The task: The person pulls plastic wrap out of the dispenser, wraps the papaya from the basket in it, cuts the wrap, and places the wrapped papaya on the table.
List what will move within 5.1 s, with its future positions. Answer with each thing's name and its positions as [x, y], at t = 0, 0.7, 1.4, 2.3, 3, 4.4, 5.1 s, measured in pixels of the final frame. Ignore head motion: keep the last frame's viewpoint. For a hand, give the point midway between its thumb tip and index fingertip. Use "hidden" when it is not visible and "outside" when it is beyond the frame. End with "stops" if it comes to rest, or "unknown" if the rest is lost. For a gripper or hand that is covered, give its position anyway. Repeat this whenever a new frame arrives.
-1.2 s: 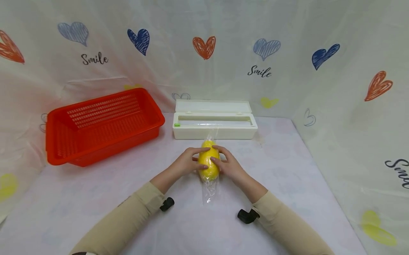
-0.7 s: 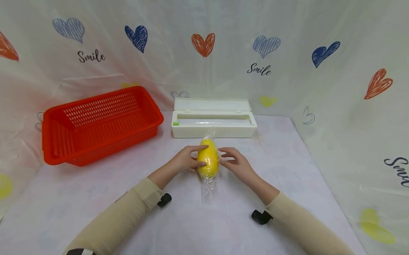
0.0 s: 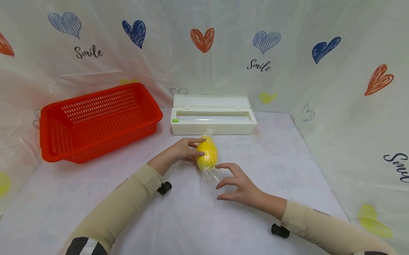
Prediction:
yellow papaya in clear plastic wrap: [206, 154] [207, 154] [207, 154] [212, 154] [214, 154] stops
left hand: [203, 148] [202, 147] [205, 147] [211, 156] [216, 155] [217, 160] [216, 159]
right hand: [216, 196] [209, 189] [214, 176] [218, 160] stops

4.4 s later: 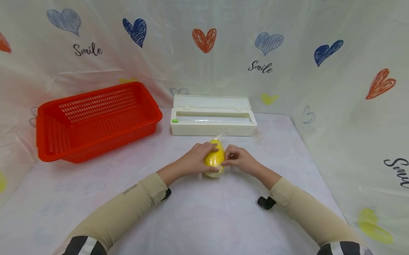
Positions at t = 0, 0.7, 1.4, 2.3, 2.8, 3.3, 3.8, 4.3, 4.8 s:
yellow papaya in clear plastic wrap: [215, 158] [214, 158] [217, 161] [216, 166] [207, 153] [208, 151] stops
left hand: [217, 161] [216, 160] [216, 164] [208, 158] [205, 149] [208, 147] [211, 145] [211, 144] [208, 141]
right hand: [222, 163] [221, 163] [233, 150] [218, 163] [211, 151] [214, 161] [203, 167] [206, 171] [208, 165]

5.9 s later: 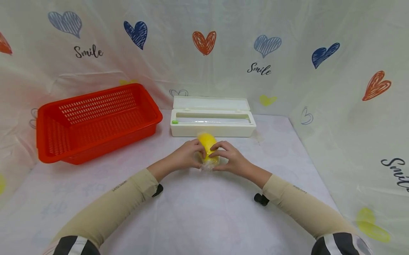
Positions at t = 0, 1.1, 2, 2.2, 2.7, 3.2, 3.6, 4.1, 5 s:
left hand: [202, 165] [206, 161] [206, 161] [206, 160] [205, 161] [205, 159] [206, 158] [190, 135] [186, 149]
right hand: [210, 165] [211, 163] [214, 159] [214, 159] [210, 160] [210, 157] [213, 154] [210, 150] [209, 159]

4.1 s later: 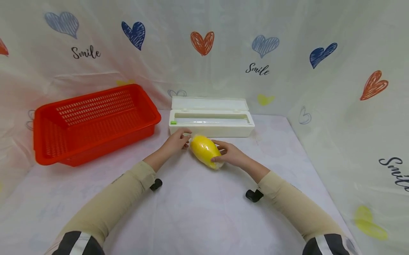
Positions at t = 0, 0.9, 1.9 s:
left hand: [189, 135] [184, 150] [192, 144]
right hand: [209, 151] [208, 159] [210, 145]

